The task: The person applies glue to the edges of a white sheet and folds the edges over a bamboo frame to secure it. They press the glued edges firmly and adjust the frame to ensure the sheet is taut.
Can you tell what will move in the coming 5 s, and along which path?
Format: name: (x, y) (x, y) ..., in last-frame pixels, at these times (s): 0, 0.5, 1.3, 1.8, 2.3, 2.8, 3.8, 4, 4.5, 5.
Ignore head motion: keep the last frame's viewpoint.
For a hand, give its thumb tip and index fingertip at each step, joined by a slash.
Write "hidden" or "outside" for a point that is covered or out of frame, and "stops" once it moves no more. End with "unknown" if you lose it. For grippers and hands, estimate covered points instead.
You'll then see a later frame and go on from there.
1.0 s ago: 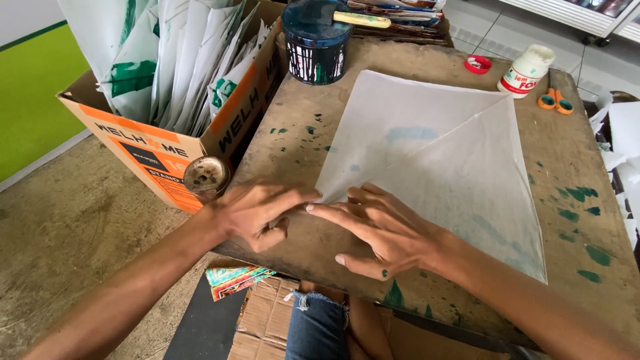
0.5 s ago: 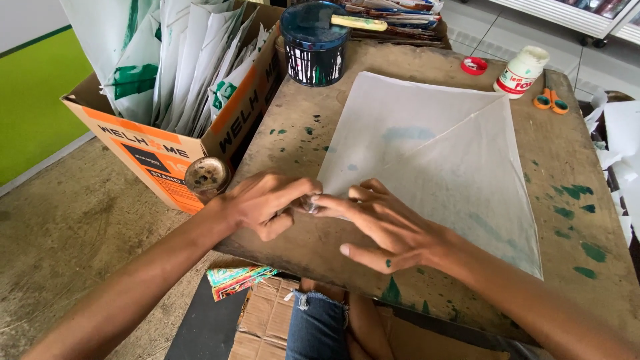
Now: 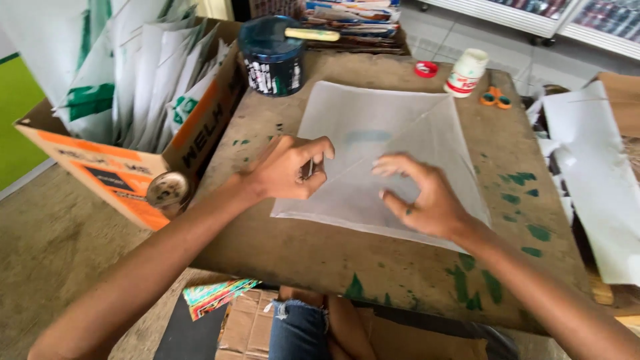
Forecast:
white kite sheet with bamboo frame: (382, 155) (382, 155) (393, 164) (463, 118) (543, 121) (447, 71) (391, 125) (363, 142) (358, 167) (358, 169)
left hand: (316, 166)/(326, 161) (411, 127)/(411, 121) (458, 79)/(461, 80) outside outside outside outside (298, 42)/(286, 38) (286, 90)/(281, 83) (285, 99)/(277, 94)
right hand: (384, 195)/(376, 162) (457, 113)/(460, 89) (473, 83)/(485, 69) outside outside unknown

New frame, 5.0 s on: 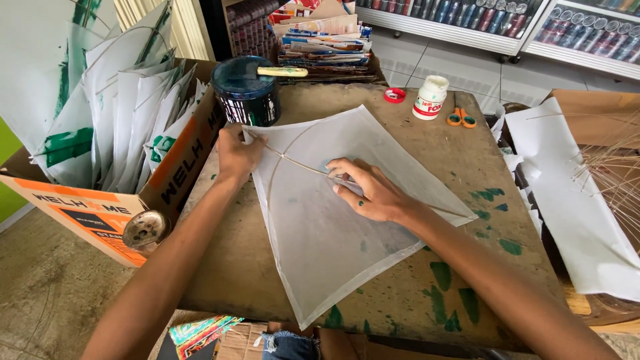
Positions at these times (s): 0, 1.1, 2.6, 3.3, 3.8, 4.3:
white kite sheet with bamboo frame: (338, 200) (328, 203) (356, 189) (371, 191) (368, 192) (365, 193)
left hand: (263, 135)/(255, 130) (231, 134)/(232, 138) (309, 117)/(307, 116) (364, 118)/(359, 116) (419, 122)/(418, 126) (408, 123)/(415, 127)
right hand: (339, 188)/(326, 169) (334, 182)/(323, 168) (444, 157)/(452, 141) (453, 182)/(461, 156) (452, 179)/(458, 159) (450, 177)/(456, 155)

